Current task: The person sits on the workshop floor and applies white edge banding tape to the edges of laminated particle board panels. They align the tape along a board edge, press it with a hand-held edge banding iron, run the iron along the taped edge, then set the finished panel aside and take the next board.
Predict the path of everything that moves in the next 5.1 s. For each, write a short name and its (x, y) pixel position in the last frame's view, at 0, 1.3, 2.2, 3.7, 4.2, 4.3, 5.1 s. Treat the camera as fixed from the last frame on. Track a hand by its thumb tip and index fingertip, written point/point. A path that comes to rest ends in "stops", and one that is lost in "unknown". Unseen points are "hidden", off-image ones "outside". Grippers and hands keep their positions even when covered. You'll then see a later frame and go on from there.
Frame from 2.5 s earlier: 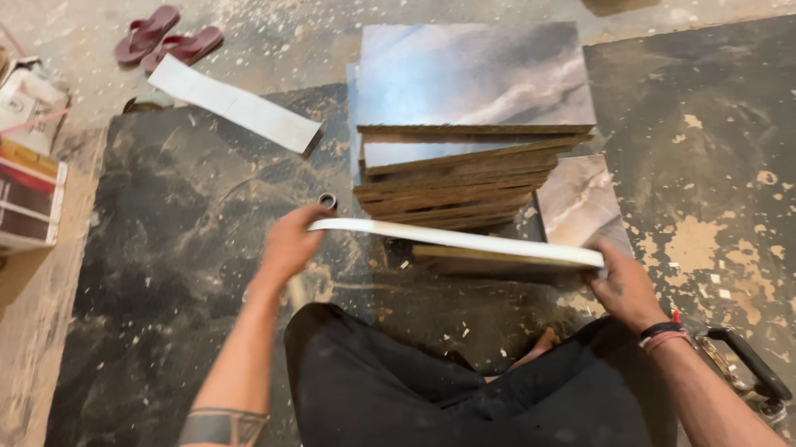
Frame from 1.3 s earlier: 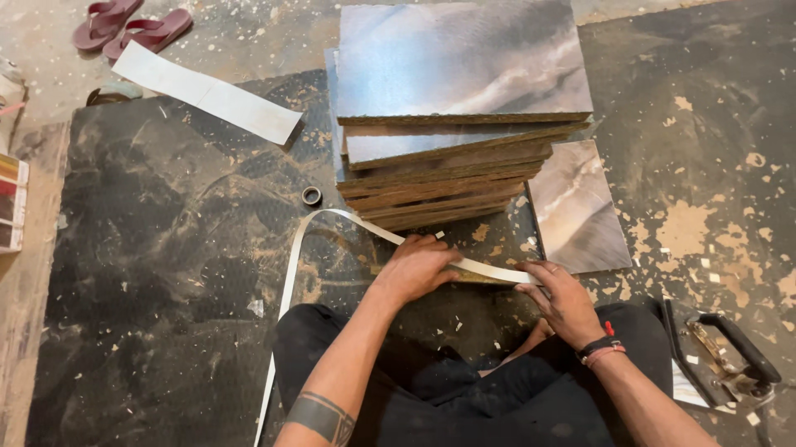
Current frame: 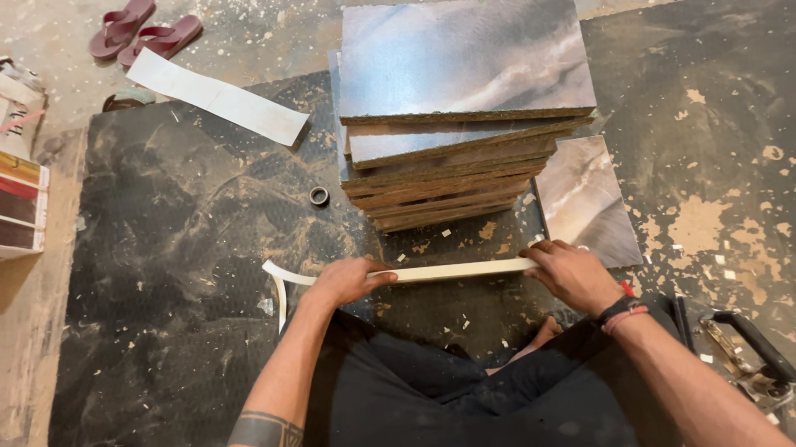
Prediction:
marble-patterned laminated board: (454, 276) (485, 268) (483, 270) (441, 277) stops
white edge banding tape: (398, 274) (380, 275) (370, 275) (317, 280) (302, 282) (302, 282) (296, 282)
black-handled iron: (740, 358) (723, 348) (561, 261) (465, 270) (473, 268) (510, 265) (449, 271)
left hand: (394, 278)/(389, 272) (481, 271)/(478, 261) (483, 270)/(481, 260) (420, 276)/(416, 265) (389, 281)/(385, 271) stops
right hand: (528, 271)/(527, 253) (710, 302)/(729, 306) (549, 217)/(572, 217) (464, 234)/(480, 229) (472, 240)/(485, 233) (513, 235)/(525, 225) (453, 240)/(471, 235)

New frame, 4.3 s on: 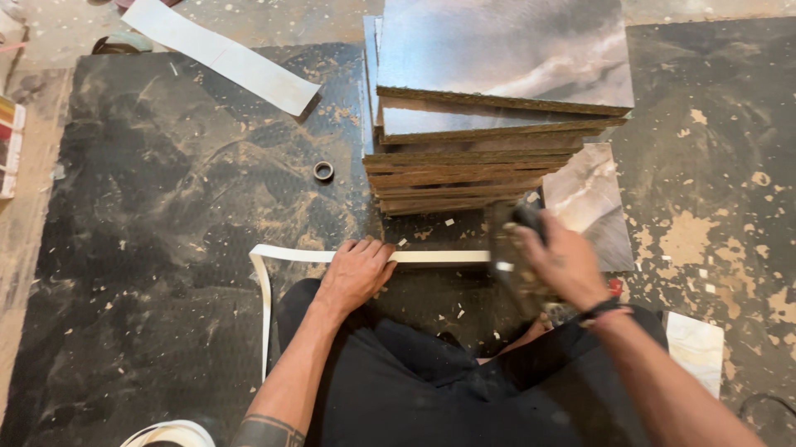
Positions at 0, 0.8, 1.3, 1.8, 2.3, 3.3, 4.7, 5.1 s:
marble-patterned laminated board: (448, 266) (443, 267) (483, 265) (487, 265) (487, 267) (466, 266) stops
white edge banding tape: (305, 256) (291, 256) (238, 276) (252, 304) (240, 316) (268, 314) stops
black-handled iron: (525, 257) (469, 256) (405, 259) (399, 262) (398, 263) (530, 263) (389, 260) (522, 258)
left hand: (392, 264)/(389, 252) (395, 261)/(390, 254) (379, 253)/(374, 252) (384, 256)/(378, 255) (374, 256)/(373, 254) (394, 262)/(396, 251) (345, 274)/(344, 250) (394, 264)/(397, 248)
right hand: (521, 229)/(532, 221) (463, 228)/(479, 226) (404, 223)/(424, 216) (402, 228)/(424, 222) (403, 230)/(424, 223) (528, 226)/(548, 223) (380, 232)/(396, 222) (512, 232)/(526, 225)

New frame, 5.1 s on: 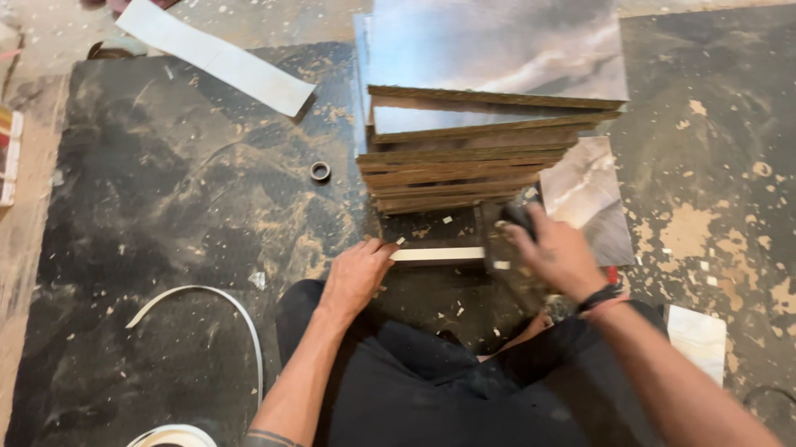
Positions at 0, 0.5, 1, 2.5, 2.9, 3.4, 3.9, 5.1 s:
marble-patterned laminated board: (460, 263) (462, 260) (454, 261) (469, 261) (469, 263) (476, 262) (474, 257) (461, 260)
black-handled iron: (519, 255) (669, 246) (696, 351) stops
left hand: (391, 263)/(394, 247) (385, 260)/(386, 249) (384, 264)/(386, 250) (484, 257)/(497, 228) (415, 267)/(403, 243) (407, 272)/(398, 251) (471, 269)/(469, 224) (401, 266)/(393, 222)
right hand: (509, 228)/(523, 222) (665, 232)/(675, 218) (697, 331)/(711, 318) (514, 234)/(513, 230) (514, 237)/(512, 236) (403, 244)/(411, 221) (506, 233)/(508, 211) (527, 238)/(531, 217)

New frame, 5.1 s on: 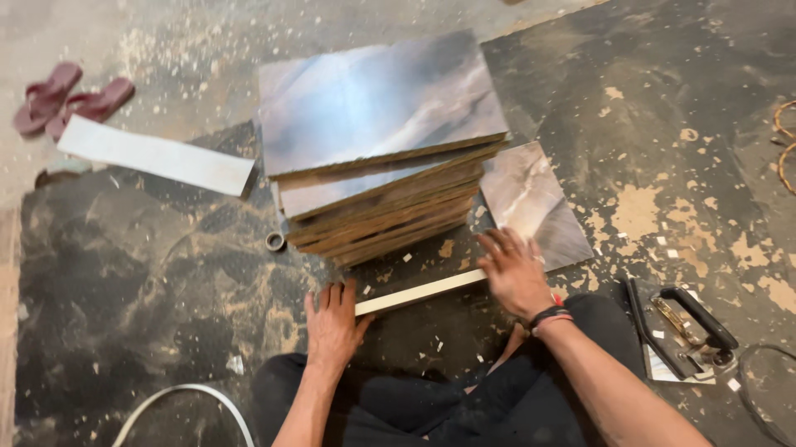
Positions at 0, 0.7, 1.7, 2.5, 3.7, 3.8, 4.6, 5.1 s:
marble-patterned laminated board: (425, 298) (433, 292) (544, 310) (538, 208) (528, 208) (535, 204) stops
black-handled iron: (682, 329) (682, 329) (682, 329) (682, 329) (682, 329) (682, 329) (666, 326) (582, 249)
left hand: (370, 317)/(351, 278) (402, 303)/(392, 296) (499, 336)/(498, 330) (449, 397)/(453, 389) (452, 395)/(452, 389) (454, 390)/(453, 384) (450, 396)/(449, 389) (446, 394)/(446, 389)
right hand: (482, 261)/(482, 238) (477, 339)/(475, 323) (577, 388)/(578, 366) (562, 234)/(556, 233) (572, 228)/(568, 224) (571, 226)/(599, 215) (661, 295)/(671, 298) (574, 225)/(581, 229)

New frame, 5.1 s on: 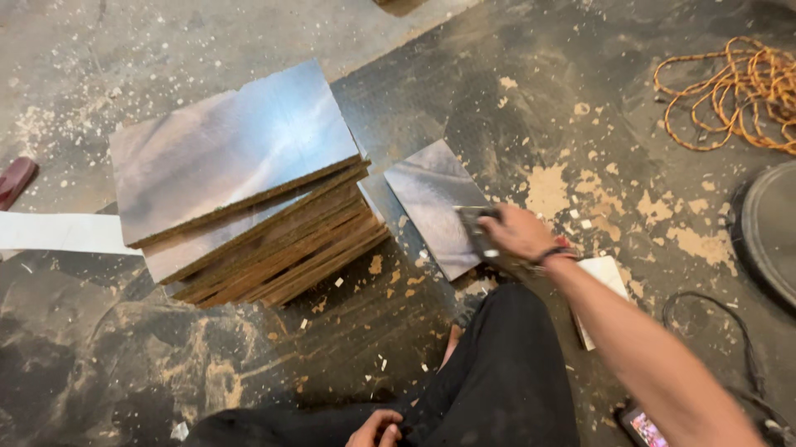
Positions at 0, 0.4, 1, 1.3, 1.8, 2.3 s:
black-handled iron: (495, 241) (469, 238) (469, 238) (469, 238) (502, 244) (553, 288)
small white tile: (602, 292) (602, 292) (542, 268) (544, 284) stops
right hand: (482, 219)/(493, 221) (492, 211)/(509, 197) (520, 294)/(564, 247) (502, 218)/(516, 195) (486, 223)/(498, 216) (538, 271)/(551, 255)

